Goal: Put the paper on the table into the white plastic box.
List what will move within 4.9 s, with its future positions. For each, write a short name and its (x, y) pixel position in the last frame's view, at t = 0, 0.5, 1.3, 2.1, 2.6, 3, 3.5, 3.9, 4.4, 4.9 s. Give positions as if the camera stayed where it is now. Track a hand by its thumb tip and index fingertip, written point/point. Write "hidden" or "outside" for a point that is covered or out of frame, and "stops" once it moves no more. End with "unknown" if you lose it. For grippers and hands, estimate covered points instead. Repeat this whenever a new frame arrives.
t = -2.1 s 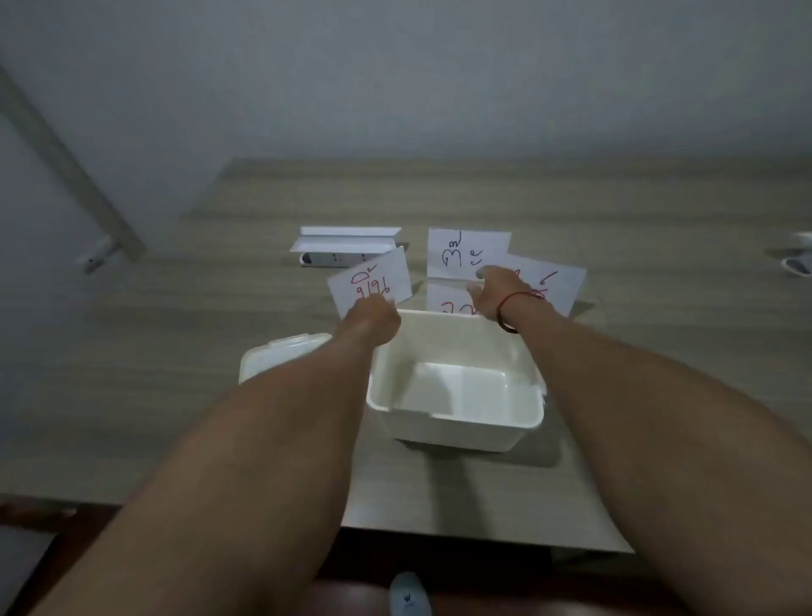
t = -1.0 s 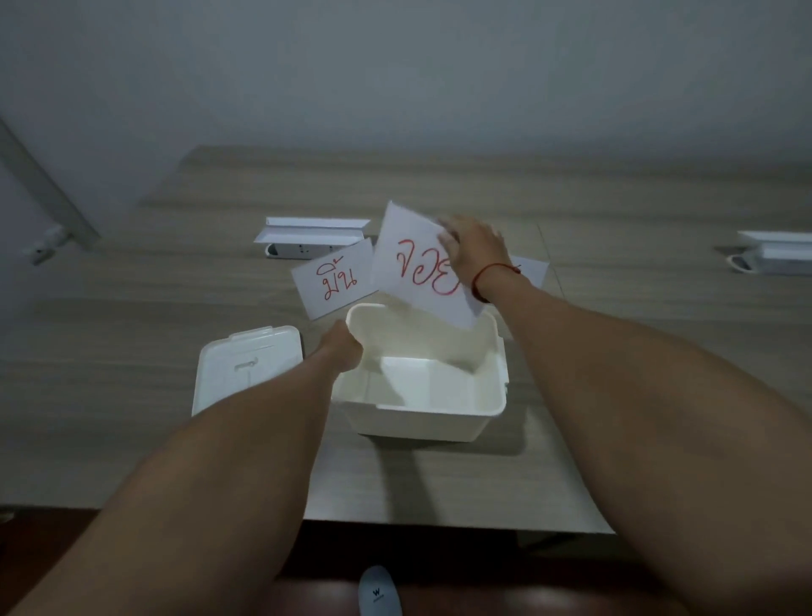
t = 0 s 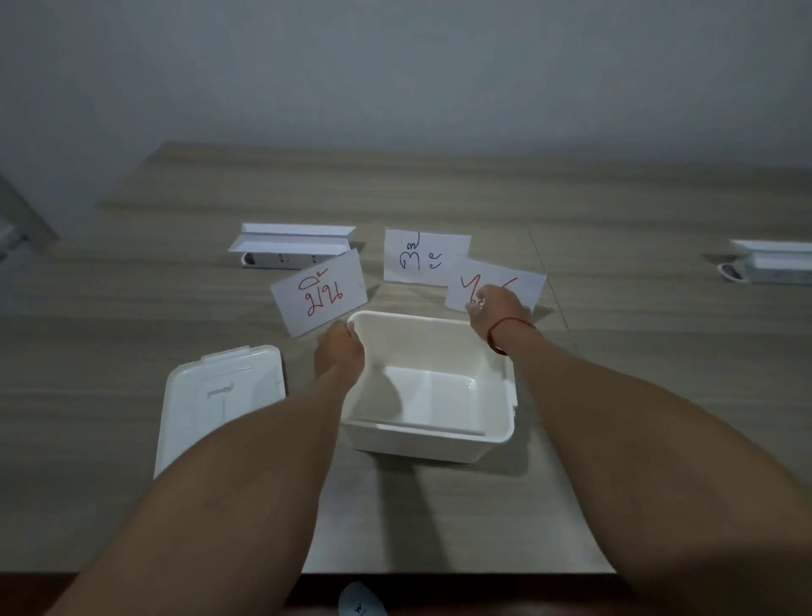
white card with red writing ไอซ์: (495, 287) (494, 282) (444, 265) (408, 379) (408, 379) (408, 379) (408, 379) hidden hidden hidden
white card with red writing มิ้น: (320, 292) (320, 292) (320, 292) (322, 289) (321, 290) (307, 253) (397, 285) (392, 356) (388, 325) (388, 325)
white card with dark blue writing: (426, 258) (426, 258) (426, 258) (426, 258) (426, 258) (426, 258) (426, 258) (426, 258) (426, 258) (422, 241)
white plastic box: (429, 386) (427, 344) (424, 357) (416, 358) (402, 331) (402, 332) (407, 338) (399, 339) (395, 328) (394, 300)
left hand: (345, 322)/(347, 338) (353, 284)/(353, 300) (347, 308)/(347, 311) (318, 276)/(317, 294) (313, 265)/(308, 277) (296, 222)/(287, 233) (389, 251)/(377, 261) (381, 318)/(370, 332) (331, 277)/(325, 280) (334, 254)/(330, 262)
right hand: (472, 302)/(480, 297) (482, 275)/(492, 264) (457, 221)/(443, 219) (414, 313)/(415, 288) (397, 285)/(400, 276) (432, 290)/(448, 256) (470, 324)/(479, 307) (472, 324)/(475, 315) (429, 257)/(445, 252) (430, 237)/(425, 234)

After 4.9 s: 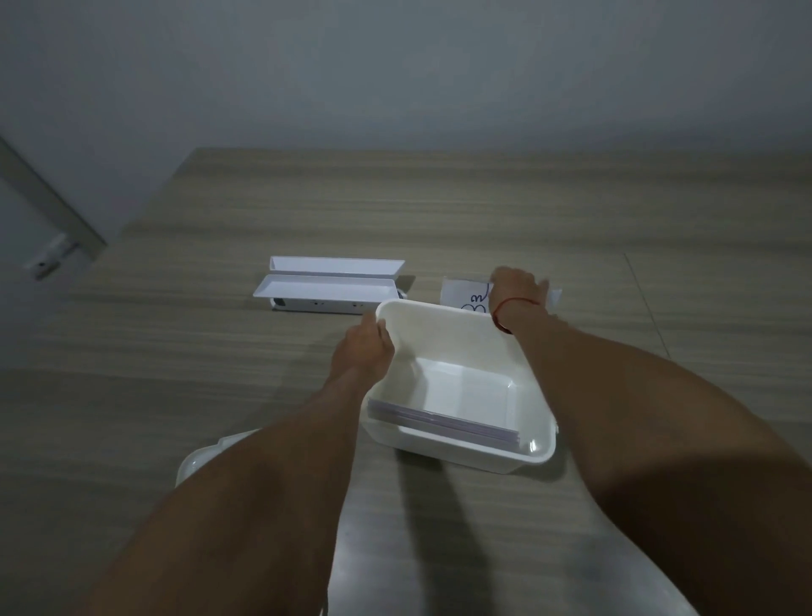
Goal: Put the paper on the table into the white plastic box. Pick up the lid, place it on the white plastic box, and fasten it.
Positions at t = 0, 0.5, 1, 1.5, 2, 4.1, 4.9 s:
white card with dark blue writing: (497, 302) (499, 295) (525, 337) (513, 504) (443, 512) (443, 512) hidden
white plastic box: (458, 386) (459, 385) (486, 410) (483, 415) (486, 435) stops
white plastic lid with handle: (216, 457) (216, 457) (216, 457) (216, 457) (216, 457) (346, 350) (482, 366)
left hand: (379, 318)/(373, 322) (379, 319)/(374, 321) (388, 357)/(389, 349) (386, 369)/(378, 372) (216, 406)/(210, 423) (196, 362)/(192, 367) (390, 378)/(372, 378)
right hand: (505, 289)/(497, 280) (500, 266)/(491, 264) (522, 252)/(512, 250) (490, 432)/(490, 430) (320, 368)/(345, 365) (427, 375)/(440, 359) (595, 382)/(608, 387)

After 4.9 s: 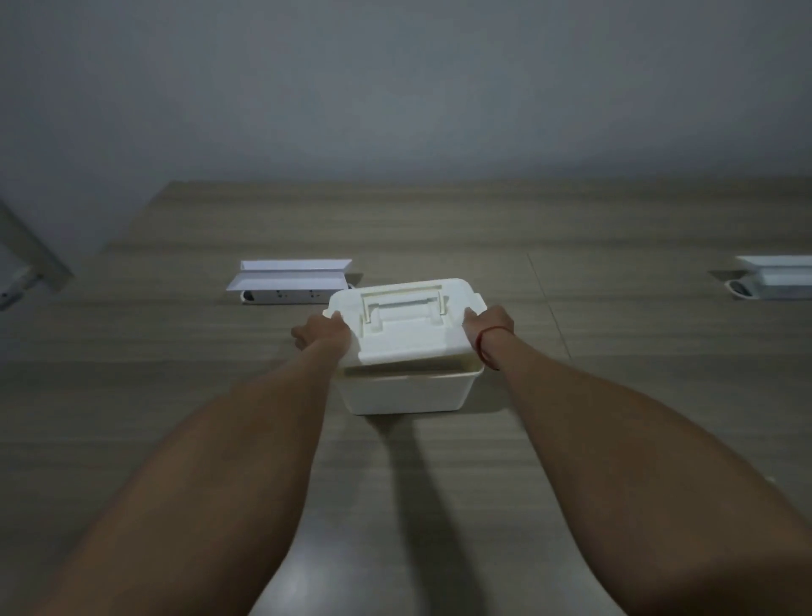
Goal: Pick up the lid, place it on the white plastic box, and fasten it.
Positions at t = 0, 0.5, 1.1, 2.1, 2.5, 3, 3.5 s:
white plastic box: (410, 368) (410, 368) (410, 368) (410, 368) (410, 368) (403, 357) (398, 324)
white plastic lid with handle: (406, 323) (402, 332) (403, 333) (404, 333) (404, 332) (402, 332) (398, 299)
left hand: (332, 319)/(321, 327) (338, 325)/(320, 338) (342, 321)/(310, 341) (335, 319)/(335, 329) (362, 293)/(327, 319) (359, 326)/(323, 318) (360, 295)/(322, 284)
right hand: (468, 310)/(484, 319) (469, 329)/(478, 339) (459, 319)/(471, 337) (471, 323)/(478, 331) (451, 293)/(475, 322) (447, 325)/(485, 319) (440, 298)/(476, 289)

